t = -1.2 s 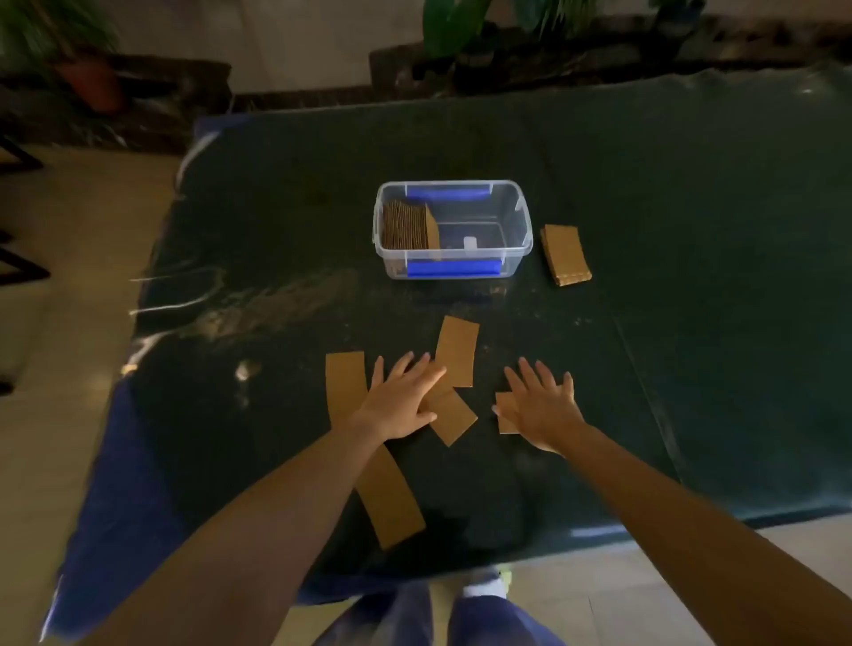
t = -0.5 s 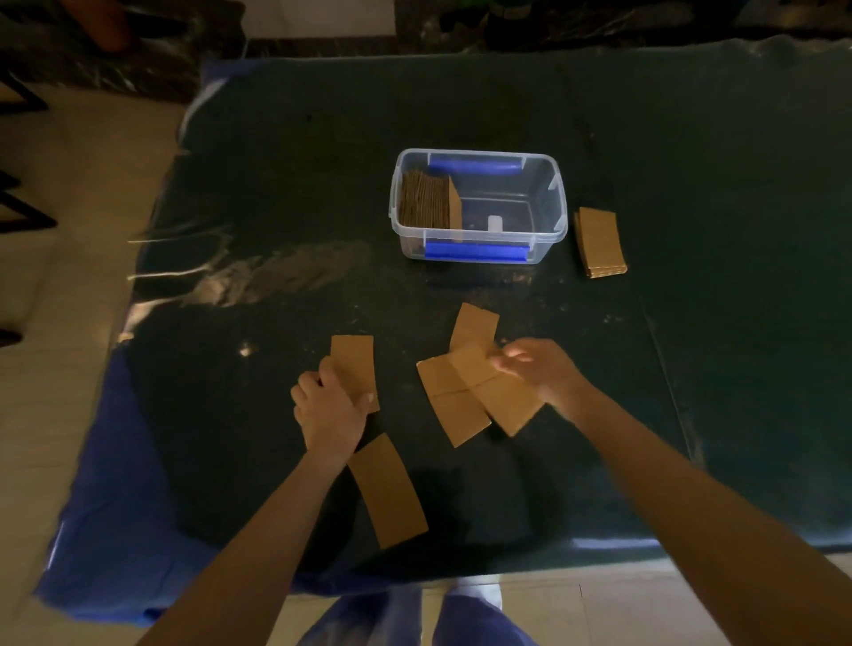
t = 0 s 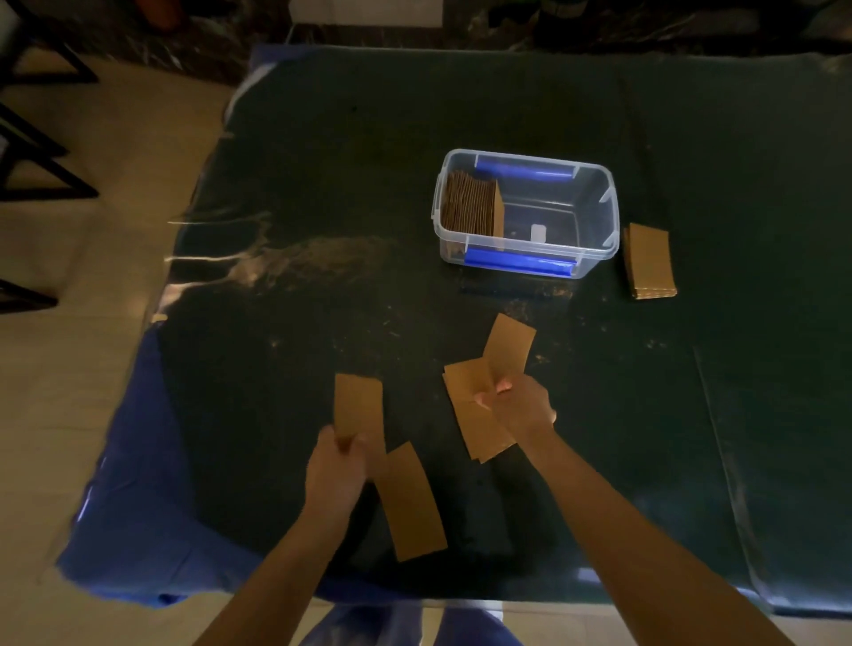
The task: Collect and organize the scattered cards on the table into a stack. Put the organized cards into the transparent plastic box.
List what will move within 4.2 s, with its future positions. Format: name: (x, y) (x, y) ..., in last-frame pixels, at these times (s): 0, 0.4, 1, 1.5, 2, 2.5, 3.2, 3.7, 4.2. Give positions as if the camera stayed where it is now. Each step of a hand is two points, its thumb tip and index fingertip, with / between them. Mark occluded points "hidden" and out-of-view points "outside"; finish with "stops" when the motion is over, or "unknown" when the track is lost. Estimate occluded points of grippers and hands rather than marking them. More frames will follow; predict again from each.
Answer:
brown cardboard card: (359, 420) (400, 469) (505, 317) (506, 333) (552, 350) hidden hidden hidden hidden
brown cardboard card: (410, 502) (428, 520) (506, 368) hidden hidden hidden hidden hidden hidden
brown cardboard card: (481, 408) (519, 364) (519, 364) hidden hidden hidden hidden hidden hidden
stack of brown cardboard cards: (650, 261) (650, 261) (650, 261) (650, 261) (650, 261) (650, 261) (651, 253) (715, 274) (545, 327)
left hand: (359, 435)/(346, 433) (404, 496)/(373, 462) (504, 335)/(487, 322) (516, 367)/(471, 331) (546, 385)/(542, 308) (571, 394)/(562, 346) (662, 270)/(620, 257) (672, 319)/(689, 260) (530, 360)/(528, 285)
right hand: (478, 393)/(490, 395) (557, 334)/(570, 338) (589, 360)/(577, 357) (507, 343)/(511, 293) (553, 349)/(546, 306) (617, 347)/(610, 315) (662, 240)/(637, 214) (732, 262)/(712, 251) (575, 306)/(569, 295)

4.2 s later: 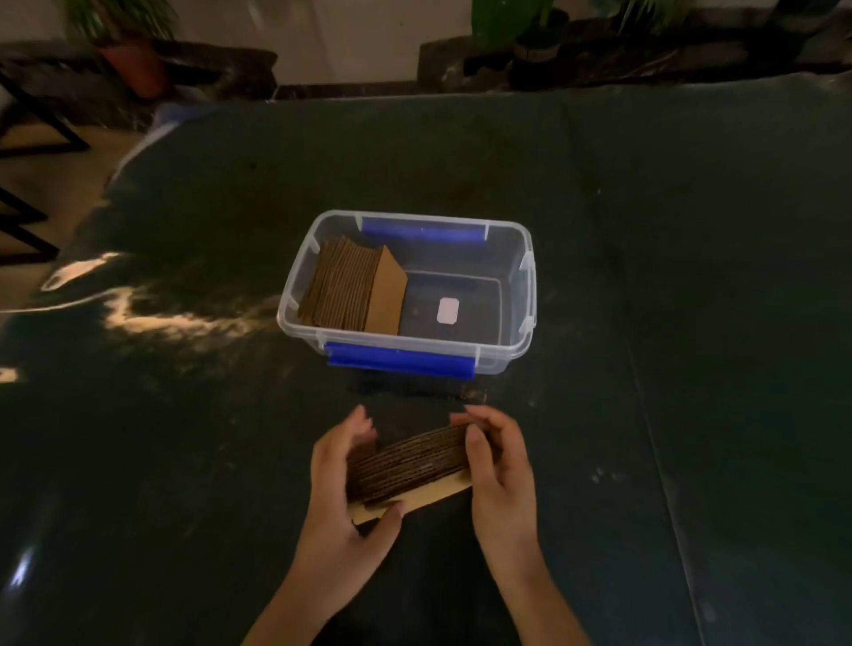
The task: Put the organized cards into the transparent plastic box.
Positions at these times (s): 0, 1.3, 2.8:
stack of brown cardboard cards: (411, 470) (447, 345) (485, 303)
left hand: (403, 512)/(373, 412) (433, 401)/(416, 338) (477, 282)/(454, 303)
right hand: (467, 430)/(454, 414) (484, 336)/(459, 297) (530, 222)/(507, 190)

